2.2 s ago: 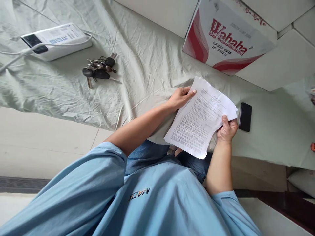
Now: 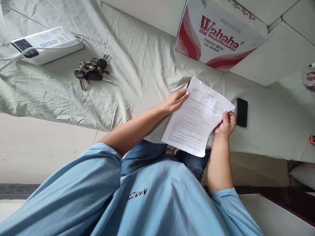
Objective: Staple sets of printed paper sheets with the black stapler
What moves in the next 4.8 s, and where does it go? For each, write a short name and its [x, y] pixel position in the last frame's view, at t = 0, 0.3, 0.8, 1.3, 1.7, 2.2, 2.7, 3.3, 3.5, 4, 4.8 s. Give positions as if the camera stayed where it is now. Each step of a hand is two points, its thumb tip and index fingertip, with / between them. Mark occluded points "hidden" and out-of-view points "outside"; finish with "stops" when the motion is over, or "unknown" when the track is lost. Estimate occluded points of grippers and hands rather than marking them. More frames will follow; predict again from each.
stack of printed paper sheets: [197, 117] [197, 117] [196, 117] [195, 118] [196, 114] [206, 106] [223, 105] [214, 122] [210, 123] [208, 121] [200, 136]
left hand: [192, 92]/[191, 99] [194, 95]/[186, 101] [194, 94]/[186, 101] [194, 94]/[185, 102] [192, 88]/[189, 97] [189, 81]/[195, 87] [193, 85]/[197, 89] [188, 109]/[184, 107] [185, 107]/[182, 106] [193, 105]/[178, 106] [185, 105]/[188, 100]
right hand: [225, 111]/[225, 114] [225, 111]/[224, 114] [224, 111]/[223, 115] [226, 111]/[223, 115] [224, 112]/[225, 112] [199, 158]/[196, 152] [210, 135]/[217, 126] unknown

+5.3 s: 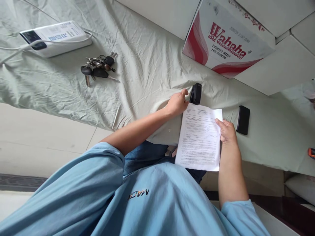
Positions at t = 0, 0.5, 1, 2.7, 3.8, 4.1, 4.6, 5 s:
stack of printed paper sheets: [199, 138] [199, 137] [199, 141] [197, 121] [199, 122] [199, 122] [201, 120] [198, 122]
left hand: [185, 103]/[188, 97] [185, 101]/[196, 99] [187, 101]/[198, 96] unknown
right hand: [213, 118]/[214, 121] [215, 118]/[216, 120] [217, 127]/[218, 124] [223, 113]/[223, 114] [228, 115]/[226, 116] [226, 114]/[226, 116] [233, 115]/[231, 119] [230, 115]/[229, 117]

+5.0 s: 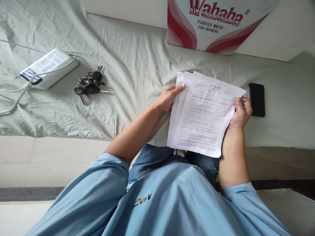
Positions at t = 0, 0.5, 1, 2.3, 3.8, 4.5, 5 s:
stack of printed paper sheets: [202, 114] [202, 115] [202, 115] [221, 114] [241, 100] [222, 109] [213, 127]
left hand: [186, 83]/[188, 92] [188, 83]/[189, 95] [192, 92]/[191, 94] [192, 93]/[197, 95] [190, 106]/[190, 103] [190, 94]/[181, 100] [192, 107]/[183, 111]
right hand: [238, 97]/[238, 100] [237, 96]/[236, 100] [236, 97]/[236, 100] [200, 154]/[205, 139] [237, 129]/[251, 116] [231, 137]/[234, 130] [244, 120]/[247, 112]

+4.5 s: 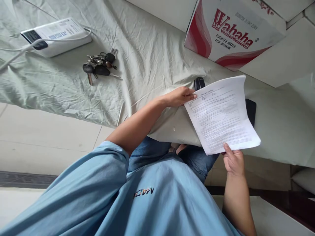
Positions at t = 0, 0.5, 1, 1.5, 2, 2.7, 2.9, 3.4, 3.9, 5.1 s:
stack of printed paper sheets: [221, 116] [211, 131] [208, 135] [208, 132] [208, 131] [207, 133] [209, 139] [207, 123] [203, 120] [202, 122]
black stapler: [199, 85] [199, 85] [199, 85] [199, 89] [201, 90] [202, 90] [201, 94] [204, 84] stops
left hand: [197, 97]/[187, 101] [197, 109]/[188, 111] [191, 105]/[193, 104] [189, 98]/[194, 95] [195, 99]/[206, 98] [190, 101]/[205, 99] [193, 95]/[202, 89] [199, 100]/[186, 100] [201, 85]/[190, 95] [204, 93]/[189, 99]
right hand: [225, 142]/[226, 137] [239, 129]/[241, 123] [224, 112]/[226, 118] [219, 109]/[222, 113] [221, 109]/[223, 112] [225, 115]/[225, 117] [232, 123]/[230, 122] [232, 109]/[229, 113] [230, 111]/[229, 110] [232, 110]/[229, 117]

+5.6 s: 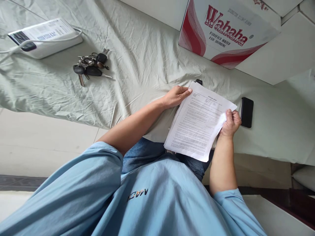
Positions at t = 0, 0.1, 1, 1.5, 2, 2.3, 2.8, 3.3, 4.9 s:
left hand: [199, 92]/[184, 99] [199, 92]/[184, 99] [198, 88]/[186, 95] [196, 87]/[185, 96] [196, 87]/[186, 96] [196, 88]/[186, 97] [197, 88]/[187, 98] [196, 90]/[185, 98] [197, 85]/[185, 92]
right hand: [230, 108]/[227, 116] [230, 109]/[227, 116] [230, 109]/[227, 117] [230, 109]/[227, 117] [230, 109]/[229, 114] [231, 110]/[229, 116] [231, 110]/[228, 116] [232, 108]/[227, 112] [194, 144]/[198, 138]

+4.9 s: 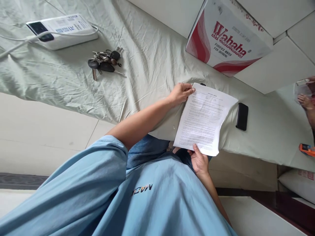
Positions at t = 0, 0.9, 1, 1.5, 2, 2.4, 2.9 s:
stack of printed paper sheets: [204, 119] [224, 131] [231, 126] [207, 130] [211, 137] [215, 135] [216, 137]
black stapler: [203, 84] [203, 84] [203, 84] [203, 84] [203, 94] stops
left hand: [202, 88]/[190, 94] [195, 112]/[193, 111] [196, 108]/[189, 109] [194, 109]/[185, 108] [189, 103]/[193, 98] [190, 100]/[200, 95] [191, 103]/[197, 92]

